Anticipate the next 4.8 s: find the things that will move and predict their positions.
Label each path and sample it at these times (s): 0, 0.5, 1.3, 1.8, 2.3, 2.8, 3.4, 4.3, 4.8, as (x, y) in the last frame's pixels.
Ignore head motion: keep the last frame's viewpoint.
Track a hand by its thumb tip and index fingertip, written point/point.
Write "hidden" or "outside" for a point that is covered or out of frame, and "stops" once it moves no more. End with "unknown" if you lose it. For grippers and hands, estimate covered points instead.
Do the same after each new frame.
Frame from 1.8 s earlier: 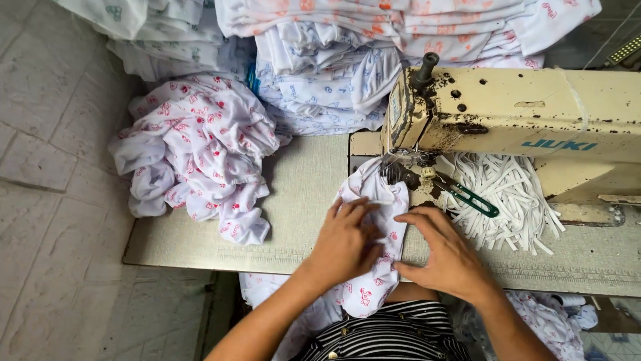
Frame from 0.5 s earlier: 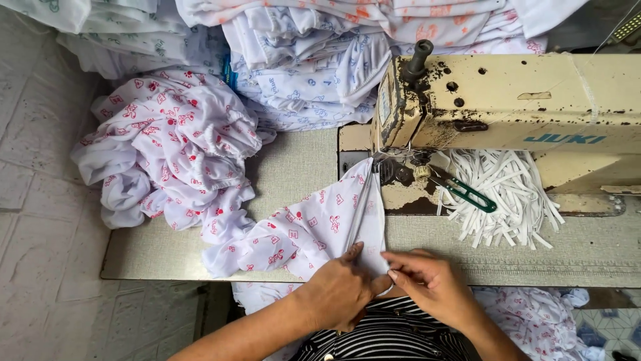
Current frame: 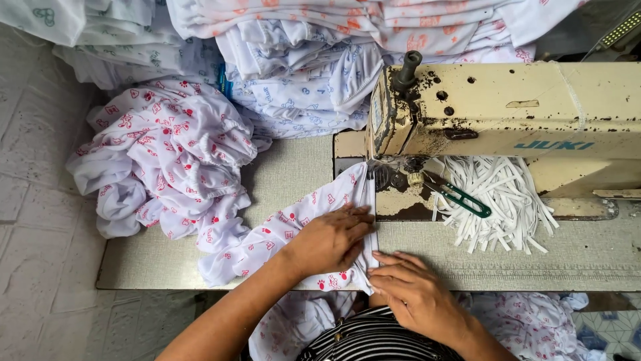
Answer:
white baby garment with red print: (295, 229) (294, 202) (302, 230) (312, 240) (296, 222) (291, 209) (294, 215) (306, 229) (295, 214)
left hand: (364, 244)/(378, 226) (348, 193)/(357, 181) (376, 207)/(366, 199) (366, 322)/(394, 288) (361, 241)/(373, 228) (347, 203)/(358, 199) (376, 243)/(374, 225) (381, 278)/(348, 278) (365, 223)/(375, 210)
right hand: (379, 290)/(368, 281) (381, 215)/(371, 212) (365, 297)/(364, 284) (396, 289)/(391, 248) (379, 285)/(369, 276) (383, 219)/(370, 218) (350, 288)/(349, 275) (384, 300)/(376, 287) (380, 256)/(370, 251)

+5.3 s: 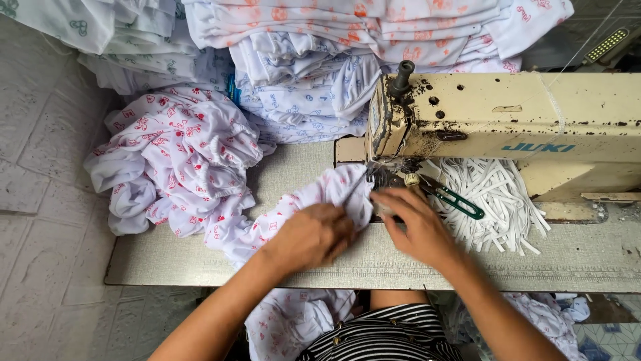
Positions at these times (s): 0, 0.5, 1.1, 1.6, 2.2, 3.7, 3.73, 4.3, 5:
white baby garment with red print: (301, 206) (308, 225) (297, 200) (301, 224) (301, 187) stops
white baby garment with red print: hidden hidden hidden hidden hidden (287, 317) (286, 318) (312, 317) (283, 349)
left hand: (350, 245)/(344, 238) (365, 242)/(375, 226) (342, 209)/(353, 204) (363, 237)/(368, 226) (352, 191)/(357, 182) (346, 289)/(331, 273) (351, 292)/(334, 275) (325, 287)/(326, 289) outside
right hand: (384, 222)/(373, 207) (374, 301)/(368, 293) (370, 223)/(361, 219) (375, 287)/(365, 278) (368, 222)/(355, 216) (347, 305)/(345, 286) (348, 306)/(346, 288) (326, 301)/(343, 306) (284, 318)/(271, 311)

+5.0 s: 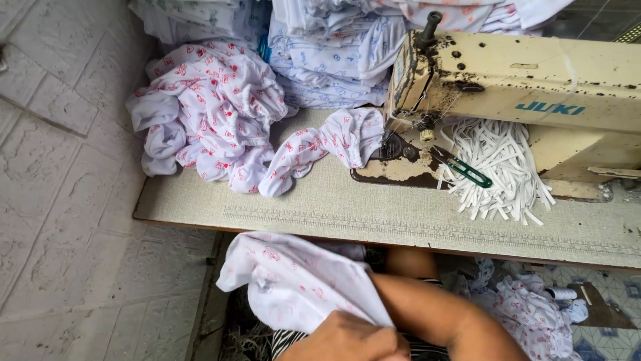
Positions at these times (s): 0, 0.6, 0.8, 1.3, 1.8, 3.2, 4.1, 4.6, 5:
white baby garment with red print: (301, 281) (313, 286) (352, 280) (338, 284) (395, 264) (398, 215) (394, 210) stops
white elastic strip: hidden hidden hidden hidden hidden hidden (364, 192) (384, 219) (384, 213)
left hand: (399, 349)/(389, 353) (262, 278)/(285, 243) (423, 334)/(461, 308) (259, 254)/(270, 218) (390, 229)/(380, 234) (381, 189)/(383, 185) (287, 190)/(280, 189) (327, 189)/(332, 184) (384, 213)/(390, 193)
right hand: (300, 261)/(288, 255) (386, 296)/(372, 283) (361, 295)/(355, 286) (427, 320)/(415, 301) (422, 237)/(422, 249) (519, 155)/(526, 149) (456, 200)/(454, 192) (457, 196)/(450, 191) (388, 215)/(388, 208)

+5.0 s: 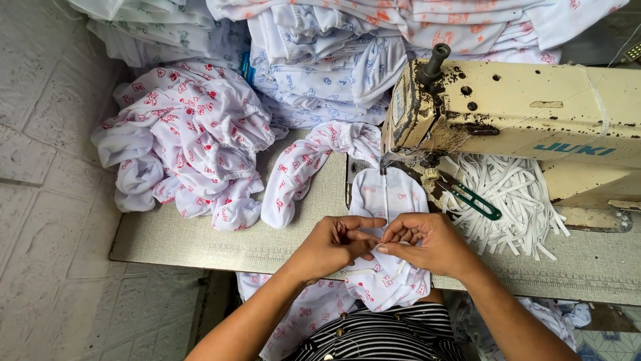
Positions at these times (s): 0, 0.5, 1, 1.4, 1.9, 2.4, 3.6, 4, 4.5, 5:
white baby garment with red print: (389, 239) (389, 239) (389, 239) (388, 238) (386, 238) (386, 236) (354, 239) (355, 239) (356, 238) (331, 205)
green thread snips: (471, 198) (471, 198) (471, 198) (471, 198) (471, 198) hidden (456, 171) (414, 176) (434, 179) (458, 183)
white elastic strip: (379, 246) (389, 224) (387, 221) (387, 213) (384, 201) (388, 203) hidden hidden hidden hidden
left hand: (377, 247)/(385, 222) (379, 199)/(382, 194) (375, 190)/(377, 187) (380, 189)/(381, 184) (368, 180)/(375, 177) (378, 189)/(385, 182) (381, 188)/(380, 184) (385, 190)/(394, 180) (370, 235)/(375, 198) (282, 230)/(298, 206)
right hand: (383, 249)/(382, 241) (395, 203)/(391, 198) (393, 193)/(394, 191) (399, 193)/(391, 190) (404, 181)/(391, 180) (435, 191)/(426, 179) (470, 179)/(465, 170) (416, 188)/(426, 179) (426, 207)/(442, 174) (386, 256)/(381, 246)

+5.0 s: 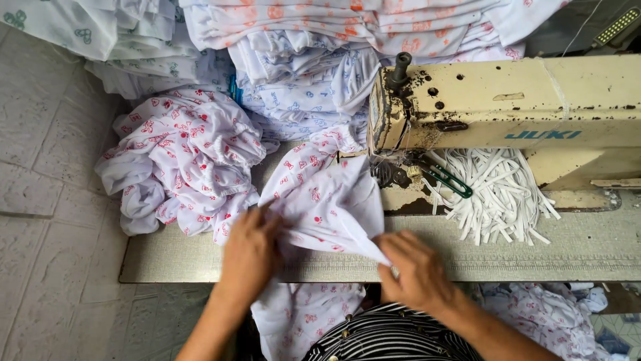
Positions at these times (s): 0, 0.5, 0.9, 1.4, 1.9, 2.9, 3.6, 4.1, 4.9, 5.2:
white baby garment with red print: (322, 211) (304, 224) (307, 247) (310, 228) (307, 217) (316, 227) (301, 224) (297, 211) (308, 222) (312, 232)
left hand: (279, 239)/(292, 214) (373, 249)/(367, 249) (368, 319)/(395, 287) (365, 231)/(378, 218) (343, 182)/(351, 175) (382, 293)/(381, 281) (370, 233)/(373, 223) (347, 195)/(358, 186) (374, 229)/(365, 226) (378, 303)/(387, 287)
right hand: (379, 255)/(374, 246) (392, 278)/(392, 286) (394, 282)/(384, 259) (381, 277)/(372, 268) (383, 208)/(372, 206) (397, 261)/(392, 249) (381, 274)/(372, 265) (380, 211)/(368, 207) (388, 286)/(385, 274) (397, 268)/(399, 238)

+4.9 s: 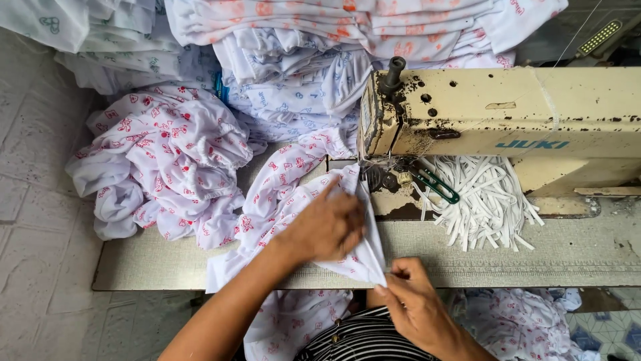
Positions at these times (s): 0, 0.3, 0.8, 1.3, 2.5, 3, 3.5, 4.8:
white baby garment with red print: (298, 226) (302, 235) (290, 223) (289, 209) (293, 212) (293, 223) (293, 220) (285, 192)
white baby garment with red print: (298, 321) (298, 321) (298, 321) (298, 321) (298, 321) (298, 321) (298, 321) (297, 305)
left hand: (366, 234)/(356, 231) (368, 309)/(378, 292) (361, 244)/(356, 238) (344, 214)/(352, 204) (352, 212)/(364, 191) (366, 253)/(345, 256) (356, 219)/(370, 209) (338, 338)/(334, 333)
right hand: (379, 291)/(376, 278) (388, 272)/(389, 241) (374, 286)/(365, 280) (371, 227)/(362, 225) (371, 244)/(361, 240) (371, 273)/(360, 263) (374, 260)/(363, 251) (357, 287)/(353, 282)

